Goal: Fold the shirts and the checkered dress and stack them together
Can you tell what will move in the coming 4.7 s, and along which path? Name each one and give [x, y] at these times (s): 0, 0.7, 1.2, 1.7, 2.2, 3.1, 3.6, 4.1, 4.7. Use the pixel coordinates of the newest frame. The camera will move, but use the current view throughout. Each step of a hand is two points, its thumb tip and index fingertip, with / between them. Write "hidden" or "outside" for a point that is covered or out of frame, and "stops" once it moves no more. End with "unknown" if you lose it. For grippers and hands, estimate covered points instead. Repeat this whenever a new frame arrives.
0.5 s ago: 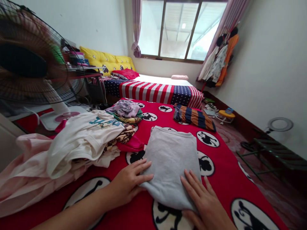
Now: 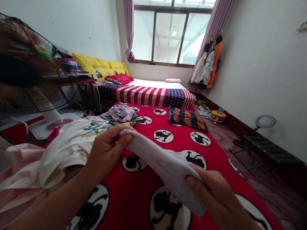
folded gray shirt: [166, 166] [170, 168] [172, 167] [172, 167] [175, 167] [190, 127] [201, 99] [185, 116] [187, 115]
left hand: [134, 134]/[135, 134] [178, 140]/[181, 132] [165, 172]/[164, 153] [168, 173]/[166, 154] [171, 172]/[166, 153] [162, 142]/[160, 133] [160, 140]/[158, 132] stops
right hand: [186, 178]/[184, 190] [207, 160]/[204, 162] [161, 169]/[161, 151] [175, 154]/[176, 142] [196, 146]/[200, 147] unknown

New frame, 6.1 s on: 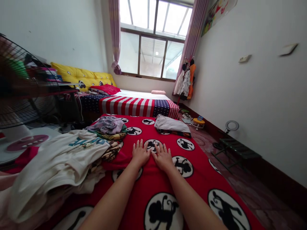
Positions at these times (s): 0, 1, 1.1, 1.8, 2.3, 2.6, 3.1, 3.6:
white printed T-shirt: [65, 160] [65, 160] [65, 160] [65, 160] [65, 160] [65, 160] [60, 159] [46, 142]
left hand: [151, 150]/[147, 142] [151, 157]/[148, 148] [150, 164]/[149, 153] [155, 192]/[158, 179] [151, 188]/[151, 169] [146, 182]/[148, 171] [94, 153]/[82, 145] [58, 136]/[60, 143]
right hand: [152, 153]/[155, 145] [166, 157]/[168, 148] [177, 156]/[179, 148] [174, 183]/[169, 171] [163, 160]/[163, 150] [151, 164]/[150, 157] stops

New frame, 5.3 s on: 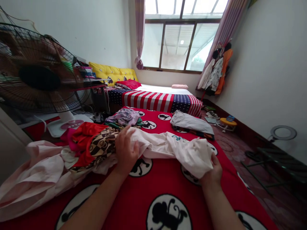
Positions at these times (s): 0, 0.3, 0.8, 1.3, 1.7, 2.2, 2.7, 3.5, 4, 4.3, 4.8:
white printed T-shirt: [170, 146] [169, 145] [157, 144] [163, 158] [164, 157] [158, 153] [156, 153] [169, 150] [176, 149] [178, 155] [178, 157]
left hand: [138, 141]/[138, 132] [159, 161]/[166, 154] [157, 156]/[160, 149] [142, 139]/[144, 137] [158, 177]/[156, 140] [147, 151]/[146, 143] [156, 158]/[156, 144] unknown
right hand: [212, 151]/[203, 145] [201, 148]/[196, 143] [168, 160]/[172, 144] [193, 149]/[189, 147] [186, 153]/[186, 142] [180, 161]/[181, 154] [164, 165]/[172, 146] unknown

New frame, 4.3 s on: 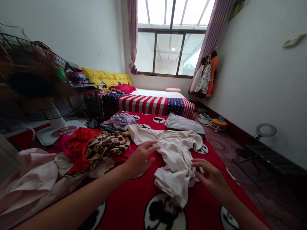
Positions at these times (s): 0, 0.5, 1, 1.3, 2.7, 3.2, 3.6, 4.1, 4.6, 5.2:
white printed T-shirt: [172, 155] [172, 157] [161, 173] [160, 179] hidden [169, 169] [169, 169] [169, 169] [175, 166] [177, 165]
left hand: [153, 157]/[161, 149] [162, 172]/[172, 171] [123, 162]/[123, 164] [129, 170]/[138, 173] unknown
right hand: [195, 172]/[191, 168] [193, 190]/[183, 175] [211, 182]/[210, 183] [198, 198]/[195, 196] unknown

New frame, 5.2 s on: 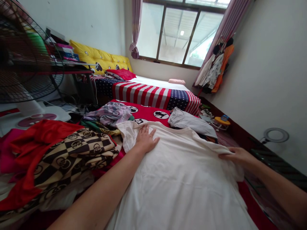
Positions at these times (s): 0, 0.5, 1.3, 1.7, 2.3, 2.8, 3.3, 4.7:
white printed T-shirt: [180, 174] [180, 174] [168, 182] [167, 189] [166, 186] [164, 183] [166, 187] [170, 200]
left hand: [159, 138]/[155, 129] [159, 138]/[155, 129] [155, 147]/[154, 137] [114, 155]/[121, 156] [98, 189]/[100, 182] [130, 145]/[128, 145] [121, 129]/[124, 129] [138, 166]/[138, 167]
right hand: [219, 155]/[219, 155] [219, 149]/[219, 143] [169, 159]/[171, 147] stops

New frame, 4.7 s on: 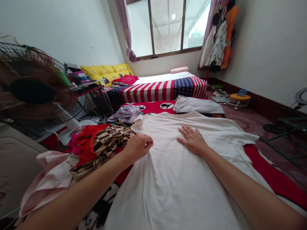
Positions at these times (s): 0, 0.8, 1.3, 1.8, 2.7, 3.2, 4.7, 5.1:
white printed T-shirt: [180, 163] [183, 170] [184, 172] [183, 169] stops
left hand: [151, 143]/[152, 145] [140, 157]/[138, 161] [135, 176]/[133, 168] [134, 173]/[135, 171] [166, 145]/[160, 133] [163, 146]/[158, 136] [165, 155]/[161, 142] [126, 189]/[131, 173]
right hand: [178, 138]/[178, 129] [223, 198]/[214, 189] [230, 217]/[219, 199] [235, 210]/[226, 202] [173, 154]/[173, 139] [204, 132]/[206, 127] [196, 168]/[193, 151] [192, 161]/[191, 152]

